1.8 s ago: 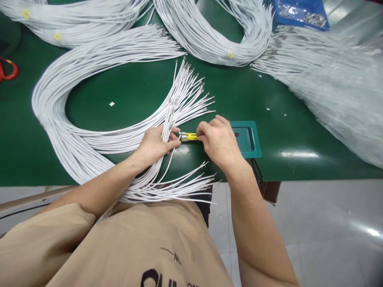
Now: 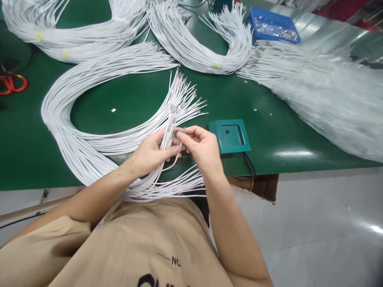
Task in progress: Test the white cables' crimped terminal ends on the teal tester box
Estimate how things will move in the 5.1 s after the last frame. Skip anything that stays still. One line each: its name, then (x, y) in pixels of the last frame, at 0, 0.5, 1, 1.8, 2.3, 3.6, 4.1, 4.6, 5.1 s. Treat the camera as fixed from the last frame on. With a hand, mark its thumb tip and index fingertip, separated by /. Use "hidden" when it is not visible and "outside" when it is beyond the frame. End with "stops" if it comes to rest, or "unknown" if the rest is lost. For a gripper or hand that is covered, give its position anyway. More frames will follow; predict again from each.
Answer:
left hand: (186, 148)/(183, 132) (183, 147)/(179, 133) (183, 140)/(177, 145) (182, 142)/(182, 132) (181, 141)/(179, 131) (177, 142)/(176, 134) (178, 151)/(177, 138) (177, 150)/(169, 144) (181, 147)/(164, 145)
right hand: (177, 131)/(179, 136) (187, 127)/(187, 130) (184, 132)/(186, 139) (186, 134)/(183, 141) (194, 134)/(191, 133) (167, 162)/(162, 165) (178, 152)/(175, 158) (180, 140)/(179, 144) (183, 138)/(178, 134)

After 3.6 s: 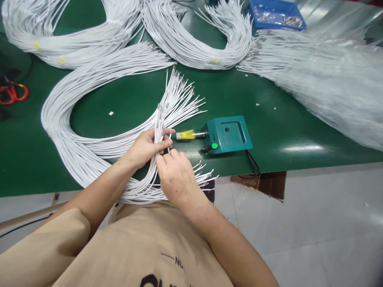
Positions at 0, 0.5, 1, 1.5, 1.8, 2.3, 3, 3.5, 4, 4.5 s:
bunch of white cables with crimped ends: (159, 139) (159, 145) (156, 145) (154, 144) (152, 144) (150, 145) (150, 143) (154, 143) stops
left hand: (174, 142)/(174, 134) (175, 152)/(175, 139) (174, 151)/(166, 145) (178, 148)/(160, 146) (175, 149)/(158, 147) (173, 148)/(155, 148) (171, 147)/(158, 144) (172, 149)/(163, 142) (171, 148)/(163, 140) (170, 147)/(171, 134)
right hand: (165, 163)/(160, 167) (176, 153)/(173, 159) (176, 140)/(175, 145) (179, 139)/(174, 134) (174, 140)/(174, 143) (175, 144)/(178, 149) (175, 135)/(169, 140) (170, 140)/(169, 143) (167, 140)/(169, 142) (174, 141)/(171, 146)

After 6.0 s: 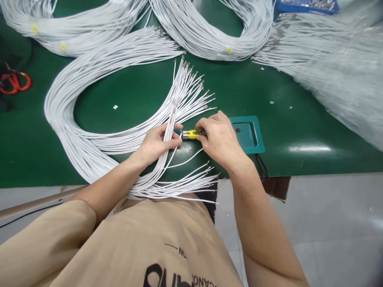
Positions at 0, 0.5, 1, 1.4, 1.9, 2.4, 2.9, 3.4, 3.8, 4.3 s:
bunch of white cables with crimped ends: (168, 138) (166, 139) (165, 139) (168, 138) (163, 137) (161, 139) (166, 143) (160, 142) stops
left hand: (184, 141)/(181, 128) (183, 143)/(183, 129) (182, 140)/(181, 128) (181, 142)/(181, 129) (178, 141)/(177, 128) (178, 144)/(178, 134) (182, 150)/(181, 143) (183, 148)/(168, 145) (183, 147)/(164, 143) (185, 147)/(168, 144)
right hand: (198, 133)/(194, 132) (186, 132)/(181, 138) (201, 134)/(198, 134) (205, 131)/(201, 135) (169, 153)/(169, 157) (175, 175)/(173, 177) (177, 139)/(177, 137) (178, 136)/(181, 138) (190, 127)/(191, 127) (188, 135)/(188, 140)

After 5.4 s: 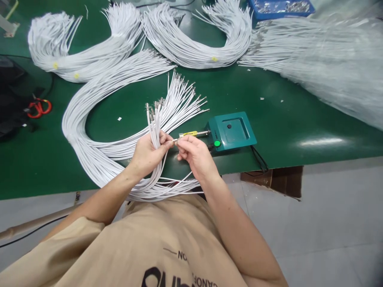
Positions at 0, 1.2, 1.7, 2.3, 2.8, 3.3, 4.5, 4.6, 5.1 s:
bunch of white cables with crimped ends: (156, 143) (166, 139) (167, 141) (162, 141) (153, 144) (147, 146) (157, 143) (159, 142) (167, 140)
left hand: (173, 144)/(162, 145) (180, 140)/(181, 129) (181, 142)/(179, 132) (177, 144)/(174, 132) (172, 144)/(167, 132) (167, 146)/(165, 128) (174, 146)/(173, 133) (174, 144)/(173, 132) (181, 141)/(178, 132)
right hand: (179, 140)/(182, 145) (197, 133)/(193, 133) (200, 130)/(195, 134) (176, 145)/(176, 148) (182, 128)/(173, 129) (168, 127)/(166, 142) (176, 137)/(176, 143) (182, 135)/(182, 138) (199, 132)/(196, 136)

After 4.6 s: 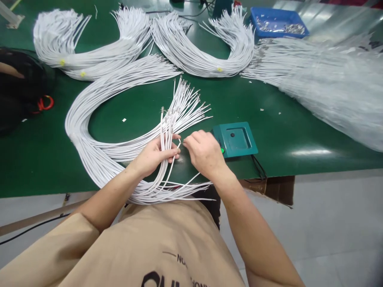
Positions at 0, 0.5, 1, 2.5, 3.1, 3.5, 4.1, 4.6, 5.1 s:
left hand: (180, 149)/(179, 137) (186, 147)/(182, 137) (185, 149)/(182, 139) (185, 154)/(182, 149) (185, 151)/(173, 150) (189, 153)/(177, 154) (186, 153)/(187, 139) (188, 150)/(186, 139) (187, 148)/(185, 138)
right hand: (188, 141)/(187, 144) (203, 139)/(200, 142) (196, 139)/(194, 141) (182, 145)/(183, 148) (188, 145)/(187, 148) (189, 138)/(188, 148) (188, 147)/(185, 149) (199, 136)/(195, 137) (187, 140)/(185, 145)

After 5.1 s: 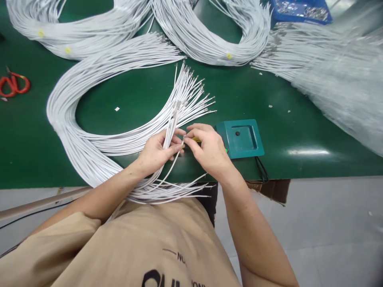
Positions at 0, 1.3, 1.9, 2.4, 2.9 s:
bunch of white cables with crimped ends: (166, 144) (164, 140) (164, 147) (166, 151) (167, 153)
left hand: (186, 146)/(185, 134) (181, 144)/(178, 132) (180, 151)/(180, 144) (186, 157)/(174, 148) (188, 161)/(175, 153)
right hand: (186, 137)/(184, 142) (174, 161)/(172, 164) (180, 154)/(181, 161) (183, 141)/(184, 148) (189, 137)/(192, 140)

